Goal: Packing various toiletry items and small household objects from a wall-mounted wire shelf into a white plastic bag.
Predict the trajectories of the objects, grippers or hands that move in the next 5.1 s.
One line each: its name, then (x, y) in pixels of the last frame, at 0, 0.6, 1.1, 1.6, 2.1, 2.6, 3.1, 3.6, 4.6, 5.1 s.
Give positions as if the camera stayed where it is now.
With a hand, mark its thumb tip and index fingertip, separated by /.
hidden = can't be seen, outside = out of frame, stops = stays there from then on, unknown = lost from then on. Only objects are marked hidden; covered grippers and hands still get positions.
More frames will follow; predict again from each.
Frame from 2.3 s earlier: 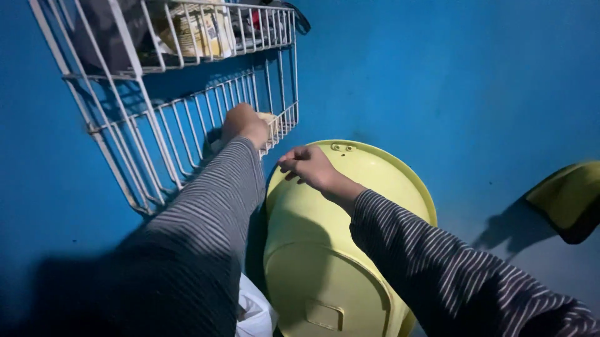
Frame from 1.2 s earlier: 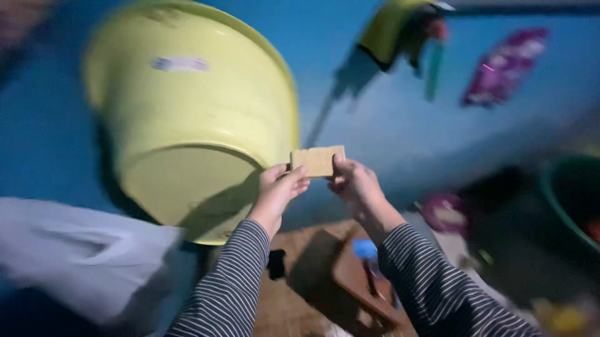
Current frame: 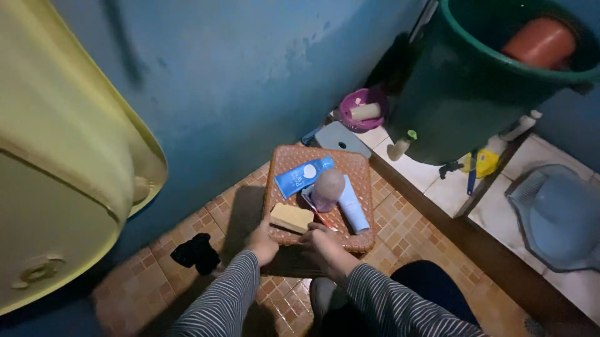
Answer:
left hand: (271, 240)/(269, 213) (232, 253)/(209, 192) outside unknown
right hand: (304, 237)/(302, 225) (283, 237)/(289, 215) outside unknown

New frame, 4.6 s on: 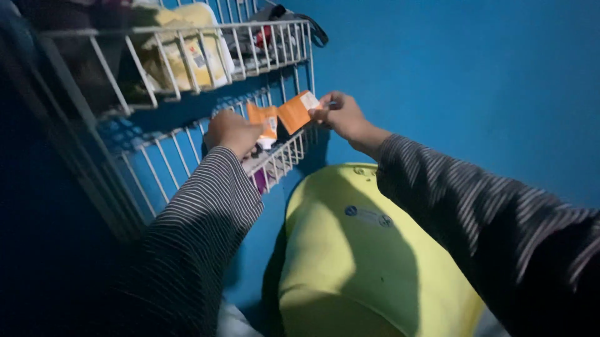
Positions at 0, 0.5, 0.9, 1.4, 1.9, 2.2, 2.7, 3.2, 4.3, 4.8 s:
orange tube half with white cap: (263, 123) (345, 178) (361, 270) outside outside outside hidden hidden hidden hidden
orange tube half with white label: (298, 111) (451, 253) outside outside outside outside outside outside hidden hidden
white plastic bag: (234, 323) (234, 323) (234, 323) (234, 323) (234, 323) (234, 323) outside outside outside outside
left hand: (268, 126)/(254, 142) (339, 184)/(327, 183) (360, 283)/(346, 273) outside outside outside outside outside outside (255, 235)/(251, 246)
right hand: (310, 112)/(318, 109) (388, 193)/(392, 186) (416, 302)/(419, 265) outside outside outside outside/(281, 326) outside/(218, 332) outside (270, 244)/(278, 248)

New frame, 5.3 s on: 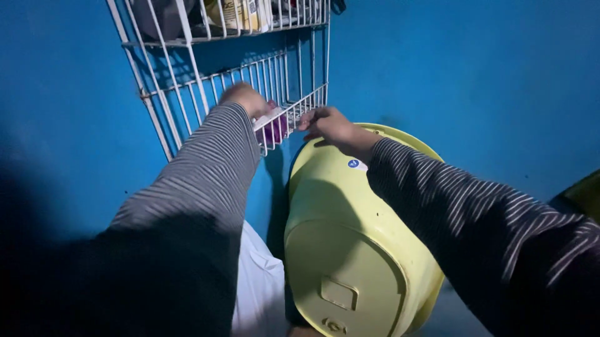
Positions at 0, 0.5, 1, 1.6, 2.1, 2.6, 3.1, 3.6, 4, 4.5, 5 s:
purple plastic cap: (274, 127) (282, 111) (303, 85) (324, 183) (288, 274) (283, 287) (273, 287) hidden hidden hidden hidden
small white scrap: (234, 179) (234, 179) (234, 179) (234, 179) (234, 179) (234, 179) (234, 179) (234, 179) (234, 179) (268, 188) (281, 249)
white plastic bag: (260, 281) (260, 281) (260, 281) (260, 281) (260, 281) (243, 282) (257, 276) (265, 292) (258, 290) stops
left hand: (277, 97)/(273, 103) (283, 108)/(280, 112) (306, 104)/(289, 76) (290, 210)/(276, 184) (245, 283)/(225, 298) (261, 283)/(259, 294) (260, 291)/(259, 297) (253, 281)/(249, 285) (226, 212)/(223, 203) (230, 214)/(228, 203) (224, 258)/(215, 247)
right hand: (306, 127)/(303, 122) (300, 122)/(292, 118) (326, 93)/(325, 90) (343, 188)/(327, 173) (307, 282)/(302, 268) (293, 296)/(295, 278) (279, 298)/(278, 274) (287, 271)/(282, 266) (266, 199)/(261, 176) (277, 198)/(276, 206) (294, 259)/(292, 264)

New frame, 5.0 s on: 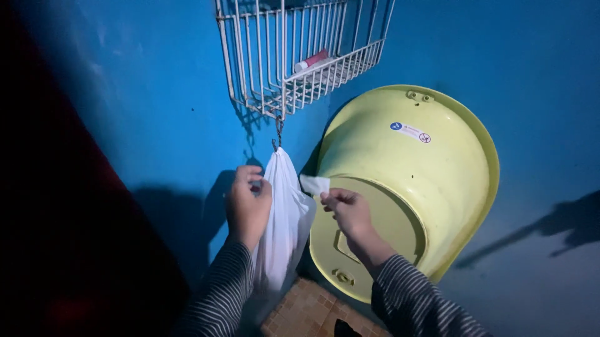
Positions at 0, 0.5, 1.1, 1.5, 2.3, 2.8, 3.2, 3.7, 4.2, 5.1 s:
pink tube with white cap: (311, 61) (311, 61) (311, 61) (311, 61) (325, 43) (336, 20) (382, 41) (375, 195) (368, 205) hidden
white plastic bag: (283, 220) (283, 220) (283, 220) (283, 220) (283, 220) (283, 220) (283, 220) (283, 220) (295, 200) (290, 204)
left hand: (265, 182)/(258, 171) (272, 187)/(266, 174) (320, 120)/(320, 105) (308, 42)/(306, 30) (303, 49)/(298, 52) (318, 43)/(311, 42) (346, 59)/(341, 44) (331, 200)/(326, 191) (313, 221)/(308, 211) (315, 208)/(313, 205)
right hand: (326, 196)/(323, 201) (305, 211)/(318, 208) (353, 129)/(357, 135) (364, 71)/(365, 75) (337, 45)/(341, 47) (353, 19)/(350, 21) (404, 46)/(403, 50) (402, 194)/(396, 194) (389, 196)/(387, 199) (336, 190)/(336, 195)

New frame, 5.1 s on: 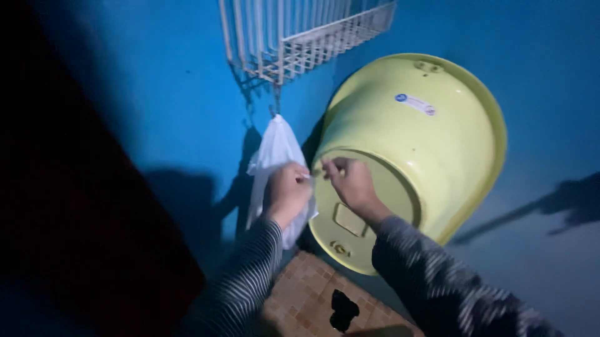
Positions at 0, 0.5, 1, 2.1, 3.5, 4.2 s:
dirty white wipe: (317, 39) (317, 39) (317, 39) (346, 10) (350, 186) (325, 169)
left hand: (305, 180)/(304, 176) (331, 63)/(334, 53) (293, 24)/(286, 28) (301, 4)/(301, 1) (308, 174)/(307, 169) (300, 190)/(302, 182)
right hand: (325, 162)/(326, 167) (358, 74)/(361, 72) (349, 10)/(349, 14) outside (387, 177)/(384, 175) (342, 190)/(332, 187)

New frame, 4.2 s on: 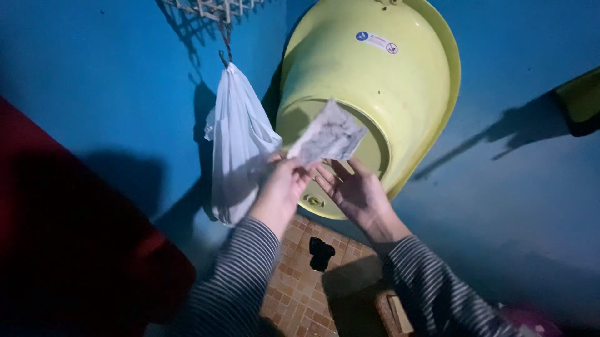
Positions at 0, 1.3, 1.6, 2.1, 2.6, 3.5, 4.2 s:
dirty white wipe: (329, 136) (306, 135) (278, 125) (263, 136) (241, 140) hidden hidden
white plastic bag: (239, 145) (239, 145) (238, 137) (245, 143) (247, 151) (253, 147) (252, 146)
left hand: (299, 160)/(298, 151) (282, 152)/(279, 154) (249, 146)/(245, 153) (247, 159)/(249, 160) (239, 151)/(239, 153) (246, 148)/(245, 151) (241, 62)/(236, 63)
right hand: (349, 156)/(337, 154) (316, 145)/(321, 140) (300, 135)/(297, 117) (287, 140)/(278, 141) (252, 138)/(246, 130) (272, 171)/(256, 152) (240, 80)/(245, 71)

